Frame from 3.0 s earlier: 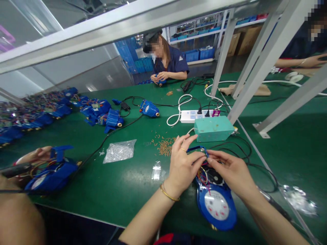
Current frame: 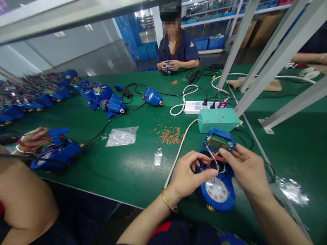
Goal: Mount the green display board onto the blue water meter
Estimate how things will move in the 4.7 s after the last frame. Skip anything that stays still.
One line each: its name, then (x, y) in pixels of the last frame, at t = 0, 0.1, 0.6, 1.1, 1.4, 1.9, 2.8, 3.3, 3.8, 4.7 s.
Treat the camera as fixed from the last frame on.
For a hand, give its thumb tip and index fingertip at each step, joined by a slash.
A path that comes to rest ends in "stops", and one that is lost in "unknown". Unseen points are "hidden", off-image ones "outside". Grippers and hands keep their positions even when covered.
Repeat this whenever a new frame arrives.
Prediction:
green display board: (219, 143) (218, 144) (218, 142) (221, 144) (223, 145) (232, 151) (227, 143) (221, 143) (223, 144) (224, 146)
left hand: (216, 171)/(212, 164) (217, 170)/(213, 164) (216, 181)/(209, 167) (202, 162)/(213, 163) (205, 165)/(209, 172) (207, 144)/(205, 137) (208, 149)/(202, 152) (201, 139)/(198, 149) (205, 150)/(211, 159) (205, 142)/(206, 147)
right hand: (218, 149)/(218, 144) (217, 149)/(217, 144) (216, 147)/(219, 146) (221, 148)/(221, 142) (223, 149)/(224, 143) (230, 152)/(231, 145) (227, 146)/(226, 143) (223, 145)/(221, 142) (225, 146)/(224, 142) (224, 151)/(228, 147)

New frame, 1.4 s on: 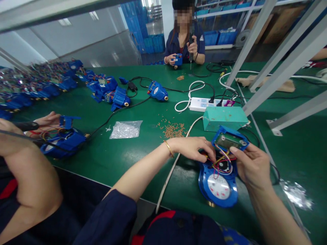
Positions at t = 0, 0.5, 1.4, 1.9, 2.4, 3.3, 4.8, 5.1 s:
green display board: (230, 142) (239, 149) (234, 141) (227, 141) (229, 142) stops
left hand: (209, 161)/(213, 169) (212, 141)/(210, 134) (213, 146)/(207, 149) (207, 135)/(203, 145) (210, 147)/(215, 156) (212, 138)/(212, 143) (220, 150)/(212, 152) (212, 143)/(208, 148)
right hand: (229, 146)/(230, 141) (237, 150)/(238, 144) (233, 144)/(232, 141) (229, 143)/(227, 139) (231, 144)/(230, 140) (230, 149)/(234, 146) (231, 148)/(225, 146) (230, 150)/(226, 149)

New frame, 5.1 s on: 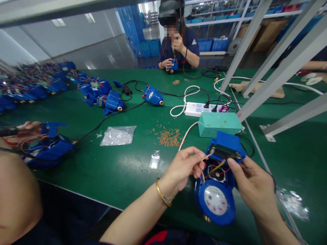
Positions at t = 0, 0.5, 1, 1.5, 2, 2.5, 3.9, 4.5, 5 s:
green display board: (225, 152) (225, 154) (227, 155) (226, 155) (225, 156) (221, 161) (227, 158) stops
left hand: (208, 154)/(204, 159) (215, 160)/(210, 163) (216, 160)/(209, 160) (219, 158)/(209, 161) (222, 159)/(212, 165) (223, 164)/(215, 169) (214, 160)/(210, 163) (218, 159)/(209, 163) (220, 162)/(212, 165)
right hand: (227, 161)/(223, 159) (227, 161)/(224, 159) (228, 162)/(226, 159) (227, 162)/(224, 160) (227, 163)/(225, 161) (227, 167)/(226, 162) (229, 165)/(228, 163) (230, 165)/(227, 163) (229, 164)/(225, 162)

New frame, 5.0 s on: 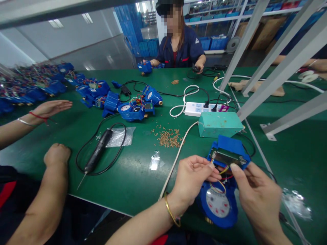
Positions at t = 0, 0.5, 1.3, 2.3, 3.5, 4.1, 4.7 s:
green display board: (228, 159) (228, 160) (225, 157) (220, 158) (215, 159) (215, 159) (217, 164)
left hand: (222, 163)/(212, 167) (224, 166)/(213, 168) (220, 165)/(209, 166) (217, 171)/(218, 145) (212, 170)/(213, 147) (212, 172)/(208, 146) (217, 178)/(213, 153)
right hand: (230, 165)/(226, 163) (230, 166)/(226, 165) (229, 162)/(220, 158) (239, 162)/(232, 157) (225, 170)/(219, 177) (223, 170)/(219, 178) (219, 174)/(217, 182)

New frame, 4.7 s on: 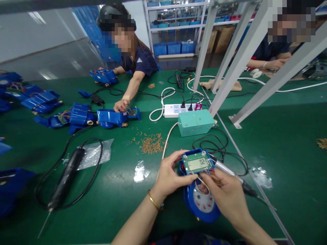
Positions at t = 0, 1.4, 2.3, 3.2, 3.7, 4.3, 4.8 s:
green display board: (197, 163) (195, 163) (196, 163) (194, 162) (193, 160) (196, 168) (195, 172)
left hand: (198, 179)/(192, 154) (201, 174)/(195, 152) (202, 175)/(199, 152) (202, 173)/(196, 151) (200, 170)/(192, 150) (203, 179)/(197, 155) (201, 183)/(197, 159)
right hand: (200, 173)/(200, 181) (204, 173)/(207, 177) (211, 163)/(215, 169) (209, 161)/(211, 166) (207, 166)/(203, 166) (207, 173)/(201, 171) (212, 177)/(206, 176)

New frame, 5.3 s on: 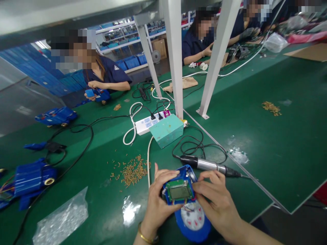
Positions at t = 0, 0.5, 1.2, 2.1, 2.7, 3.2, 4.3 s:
green display board: (179, 192) (176, 190) (175, 188) (178, 183) (184, 182) stops
left hand: (189, 201)/(178, 176) (188, 197)/(175, 175) (184, 194)/(173, 174) (187, 191)/(175, 172) (195, 194)/(181, 172) (197, 195)/(182, 172) (196, 192)/(183, 173)
right hand: (197, 186)/(191, 193) (198, 190)/(189, 197) (194, 191)/(189, 198) (193, 185)/(192, 194) (196, 185)/(196, 193) (202, 188)/(196, 180) (198, 202)/(195, 203)

